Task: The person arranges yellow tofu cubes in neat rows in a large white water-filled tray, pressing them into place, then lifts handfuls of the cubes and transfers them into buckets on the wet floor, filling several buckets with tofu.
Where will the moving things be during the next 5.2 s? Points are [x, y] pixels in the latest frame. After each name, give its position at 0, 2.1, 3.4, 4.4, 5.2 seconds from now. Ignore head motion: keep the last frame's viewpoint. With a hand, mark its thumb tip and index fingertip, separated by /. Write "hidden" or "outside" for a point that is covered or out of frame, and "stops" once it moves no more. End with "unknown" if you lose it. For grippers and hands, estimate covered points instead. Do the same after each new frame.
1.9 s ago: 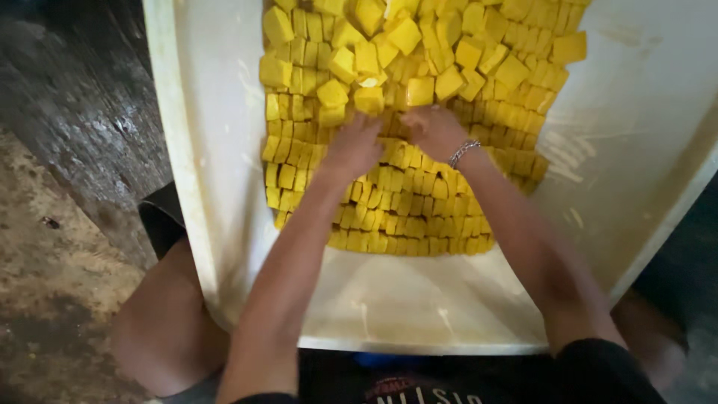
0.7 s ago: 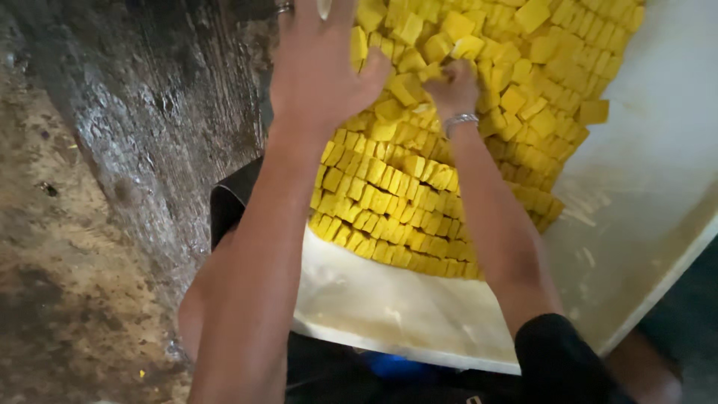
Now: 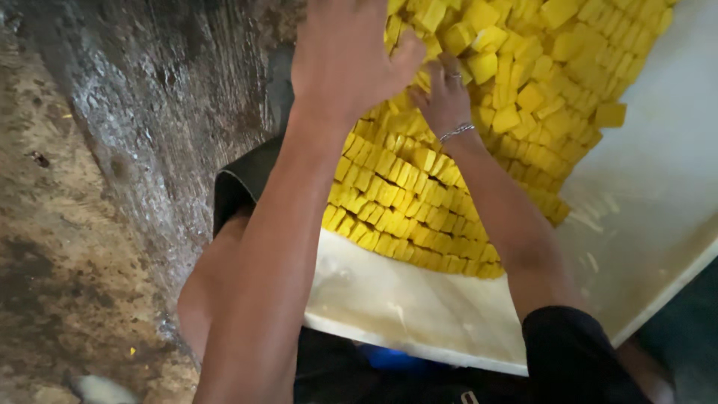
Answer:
right hand: [414, 88]/[430, 63] [417, 163]/[395, 136] [441, 105]/[438, 98] [433, 108]/[444, 90] [404, 106]/[411, 73]

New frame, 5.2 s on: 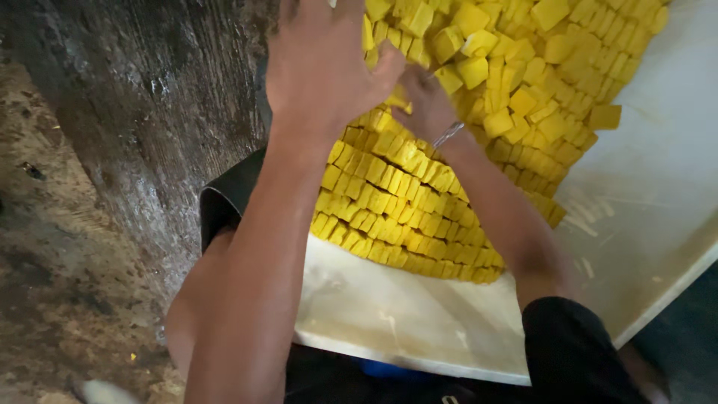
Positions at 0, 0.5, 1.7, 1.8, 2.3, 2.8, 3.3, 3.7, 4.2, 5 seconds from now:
yellow tofu cube: hidden hidden [551, 126] [551, 126] [551, 126] [551, 126] [550, 127] [557, 127] [538, 170] hidden
left hand: [384, 48]/outside [389, 48]/[358, 11] [367, 84]/[357, 101] [362, 90]/[352, 106] [345, 123]/[333, 128] outside outside outside outside outside
right hand: [396, 110]/[402, 77] [358, 78]/[362, 58] [362, 141]/[361, 122] [362, 129]/[362, 113] [415, 131]/[411, 116] [525, 128]/[536, 121] [514, 139]/[552, 115] [524, 140]/[552, 117] [511, 174]/[521, 158] [524, 134]/[541, 117]

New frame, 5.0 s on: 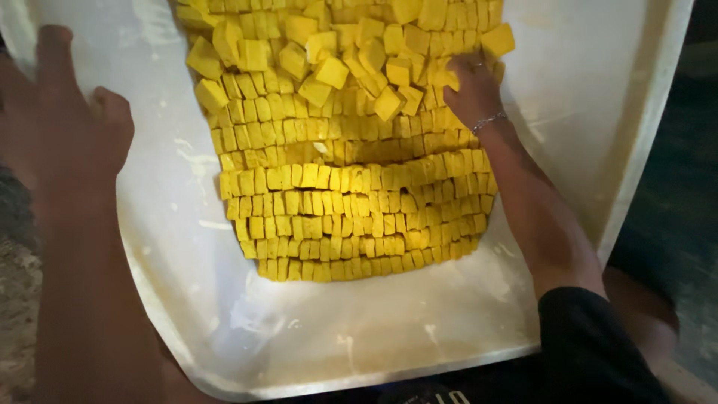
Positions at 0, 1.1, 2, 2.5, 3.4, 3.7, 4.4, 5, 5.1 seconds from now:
yellow tofu cube: [498, 42] [498, 42] [498, 42] [498, 42] [498, 42] [498, 42] [503, 27] hidden hidden
yellow tofu cube: [387, 104] [396, 99] [379, 70] [471, 101] [462, 145] hidden hidden hidden hidden
left hand: [86, 117]/[60, 65] [100, 101]/[68, 43] [274, 95]/[268, 65] [329, 109]/[314, 89] [444, 145]/[441, 139] [448, 153]/[449, 144] [495, 154]/[480, 137] [108, 62]/[61, 2] [97, 70]/[31, 2]
right hand: [443, 87]/[449, 64] [395, 111]/[405, 80] [367, 83]/[384, 46] [481, 126]/[466, 83] [465, 154]/[455, 140] [465, 142]/[453, 131] [484, 53]/[474, 41] [419, 11]/outside [416, 13]/outside

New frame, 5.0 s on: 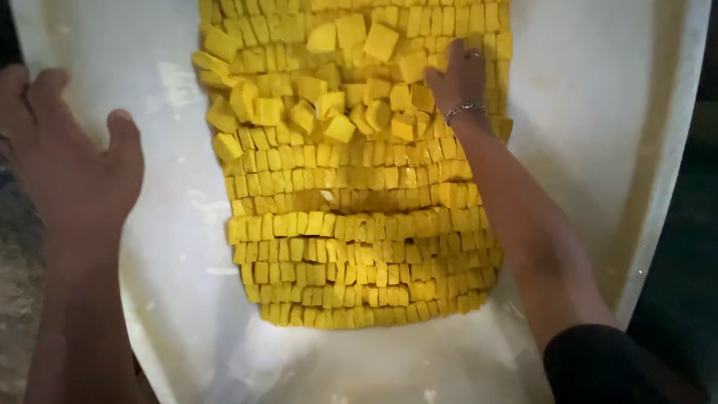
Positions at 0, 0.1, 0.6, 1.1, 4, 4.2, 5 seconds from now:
yellow tofu cube: [438, 63] [438, 63] [447, 61] [423, 57] hidden hidden hidden
yellow tofu cube: [403, 127] [403, 127] [403, 127] [403, 127] [419, 120] [419, 135] [409, 157]
left hand: [127, 133]/[89, 86] [119, 137]/[65, 85] [142, 129]/[83, 74] [146, 123]/[80, 66] unknown
right hand: [431, 66]/[455, 43] [428, 68]/[454, 37] [442, 67]/[461, 46] [419, 65]/[438, 35] [420, 129]/[436, 104] [417, 149]/[429, 122] [426, 154]/[435, 121]

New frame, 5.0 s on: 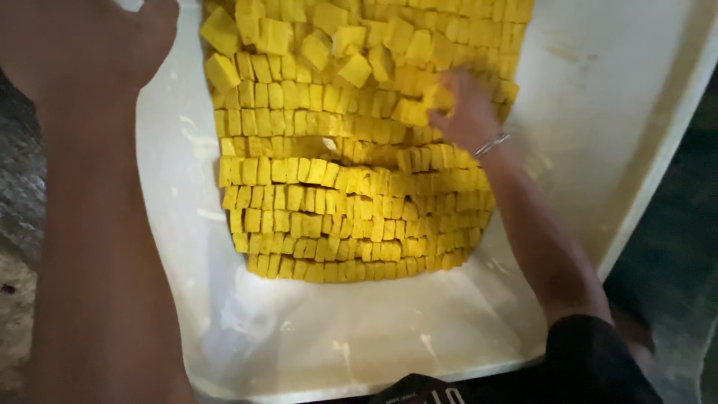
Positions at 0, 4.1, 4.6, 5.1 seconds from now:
right hand: [428, 111]/[441, 78] [438, 42]/[438, 27] [382, 84]/[393, 62] [354, 98]/[360, 75]

